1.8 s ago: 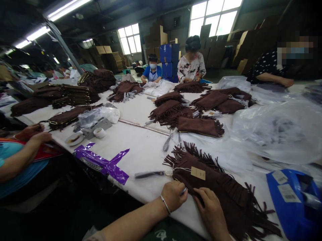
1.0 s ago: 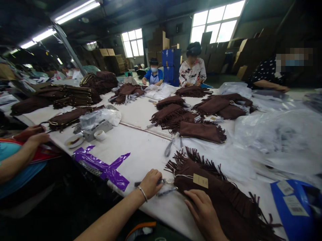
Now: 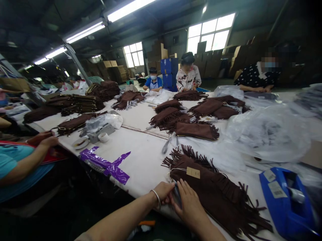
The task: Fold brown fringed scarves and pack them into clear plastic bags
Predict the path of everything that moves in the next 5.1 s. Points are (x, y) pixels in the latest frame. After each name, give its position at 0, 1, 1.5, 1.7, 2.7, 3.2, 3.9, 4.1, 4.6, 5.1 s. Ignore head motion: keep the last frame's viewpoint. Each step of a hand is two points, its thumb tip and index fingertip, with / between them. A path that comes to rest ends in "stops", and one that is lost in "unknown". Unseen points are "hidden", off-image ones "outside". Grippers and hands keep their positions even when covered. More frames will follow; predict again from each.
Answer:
brown fringed scarf with tag: (214, 188) (203, 178) (202, 176) (201, 173) (199, 174) (198, 175) (201, 178) (208, 185) (209, 185) (204, 183)
left hand: (176, 180)/(173, 197) (174, 171)/(172, 173) (155, 173)/(156, 179) (166, 174)/(171, 171) unknown
right hand: (178, 200)/(177, 183) (194, 184)/(192, 169) (188, 190)/(186, 173) (182, 186)/(180, 173) unknown

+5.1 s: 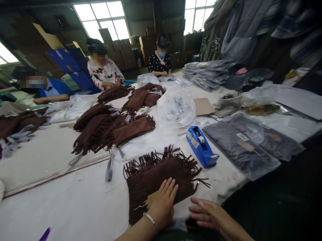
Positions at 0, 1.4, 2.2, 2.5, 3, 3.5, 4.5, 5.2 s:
left hand: (167, 209)/(179, 187) (166, 205)/(181, 192) (166, 204)/(180, 192) (166, 204)/(180, 193) (165, 206)/(180, 193) (168, 198)/(178, 194) (167, 206)/(179, 195) (168, 201)/(175, 192)
right hand: (202, 200)/(193, 200) (205, 193)/(205, 192) (207, 192)/(205, 194) (208, 192)/(207, 195) (206, 196)/(206, 199) (199, 189)/(196, 190) (180, 173)/(176, 163) (190, 175)/(175, 174)

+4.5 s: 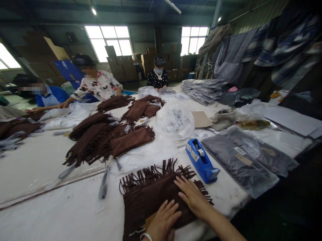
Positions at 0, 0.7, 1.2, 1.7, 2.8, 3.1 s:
brown fringed scarf with tag: (160, 201) (160, 200) (160, 197) (151, 207) (151, 191) (149, 197)
left hand: (168, 229)/(182, 215) (169, 222)/(177, 211) (174, 230)/(181, 221) unknown
right hand: (182, 189)/(177, 178) (193, 191)/(177, 190) (191, 173)/(179, 167) (162, 202)/(158, 187) (156, 163)/(153, 173) (159, 182)/(153, 177)

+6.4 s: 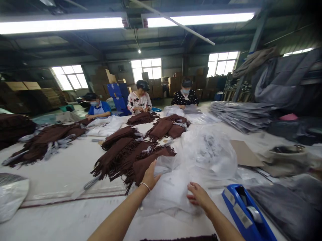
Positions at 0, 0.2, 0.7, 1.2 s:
left hand: (159, 173)/(157, 160) (161, 171)/(161, 165) (154, 178)/(158, 169) (153, 176)/(158, 169)
right hand: (189, 183)/(190, 182) (185, 185)/(188, 182) (176, 180)/(178, 182) (168, 185)/(172, 191)

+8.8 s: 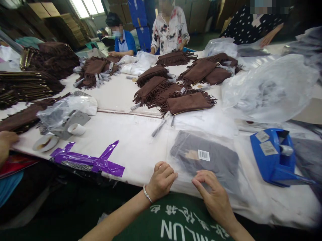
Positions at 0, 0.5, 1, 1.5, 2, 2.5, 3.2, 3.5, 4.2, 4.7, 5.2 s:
left hand: (175, 176)/(177, 177) (173, 174)/(178, 174) (176, 172)/(182, 169) (224, 181)/(229, 182) (245, 200)/(247, 197) (247, 203)/(249, 201) (246, 208)/(246, 205) (244, 206)/(243, 204) (244, 209)/(242, 206) (244, 210)/(241, 207) (248, 208)/(242, 203)
right hand: (195, 181)/(196, 184) outside (279, 226)/(281, 220) (252, 206)/(254, 204) (248, 205)/(256, 200) (256, 209)/(255, 207) (261, 205)/(256, 205) (263, 208)/(256, 206) (257, 209)/(256, 212) (253, 209)/(250, 209) (254, 206)/(246, 208)

